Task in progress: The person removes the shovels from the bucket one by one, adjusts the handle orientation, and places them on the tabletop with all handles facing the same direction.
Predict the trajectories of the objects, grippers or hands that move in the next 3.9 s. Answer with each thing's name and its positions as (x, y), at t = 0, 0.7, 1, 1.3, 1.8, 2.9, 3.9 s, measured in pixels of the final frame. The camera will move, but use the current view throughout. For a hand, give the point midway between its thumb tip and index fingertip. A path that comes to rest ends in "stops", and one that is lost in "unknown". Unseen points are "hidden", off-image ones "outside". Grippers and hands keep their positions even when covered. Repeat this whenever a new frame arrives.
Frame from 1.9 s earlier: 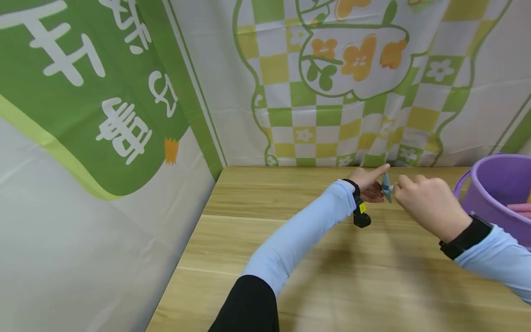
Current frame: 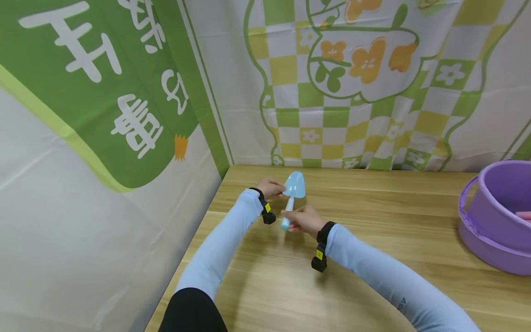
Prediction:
light blue toy shovel: (292, 197) (278, 204) stops
left hand: (279, 188) (265, 194) (266, 196) (266, 196) (265, 193) (358, 181) (450, 196)
right hand: (277, 216) (267, 219) (267, 219) (267, 219) (284, 210) (438, 173) unknown

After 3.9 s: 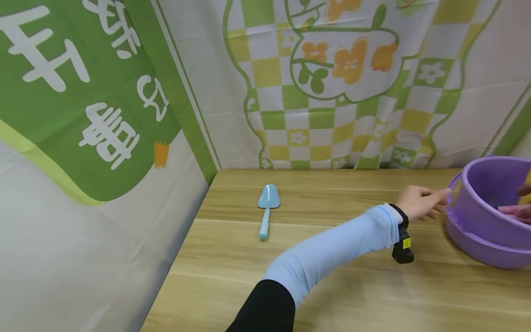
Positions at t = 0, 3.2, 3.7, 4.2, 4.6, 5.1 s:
green shovel with yellow handle: hidden hidden hidden (488, 173) (426, 175) (369, 184)
left hand: (436, 196) (467, 204) (451, 196) (427, 179) (396, 176) (346, 180)

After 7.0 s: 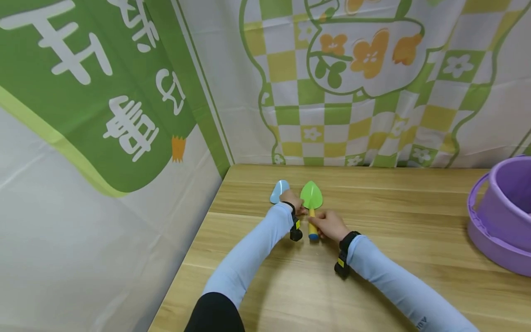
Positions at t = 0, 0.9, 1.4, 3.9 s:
left hand: (293, 200) (294, 201) (312, 185) (503, 204)
right hand: (303, 222) (302, 221) (328, 201) unknown

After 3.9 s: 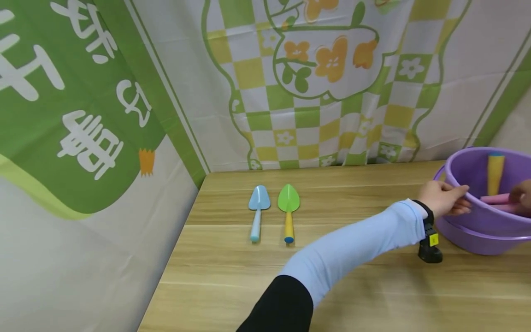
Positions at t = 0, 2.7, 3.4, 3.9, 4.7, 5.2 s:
purple shovel with pink handle: hidden hidden (373, 185) (358, 193) (339, 192) (331, 202)
left hand: (457, 192) (376, 164) (354, 180) (346, 191) (319, 187) (314, 195)

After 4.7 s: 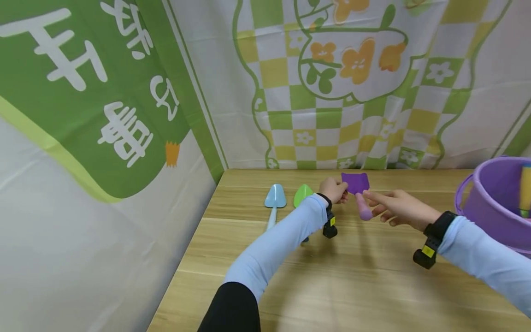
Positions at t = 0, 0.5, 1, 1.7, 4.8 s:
purple shovel with pink handle: (358, 194) (348, 203) (343, 212) (342, 211) (360, 199)
left hand: (338, 188) (332, 196) (325, 202) (323, 202) (491, 204)
right hand: (357, 199) (341, 219) (333, 227) (332, 228) unknown

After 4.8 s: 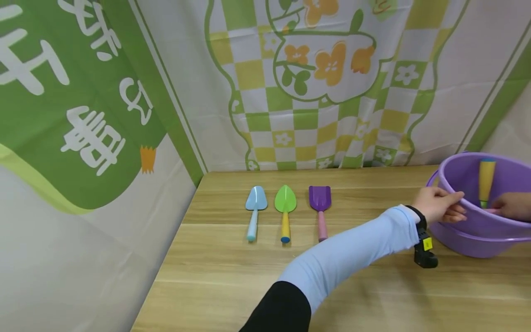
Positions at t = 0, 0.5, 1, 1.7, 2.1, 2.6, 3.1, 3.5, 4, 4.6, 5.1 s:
purple shovel with pink handle: hidden hidden hidden (413, 174) (396, 181) (386, 181) (372, 188) (366, 198) (363, 209) (360, 213) (360, 214)
left hand: (452, 198) (450, 198) (415, 183) (386, 167) (378, 173) (366, 183) (352, 183) (348, 189) (345, 202) (341, 205) (340, 205)

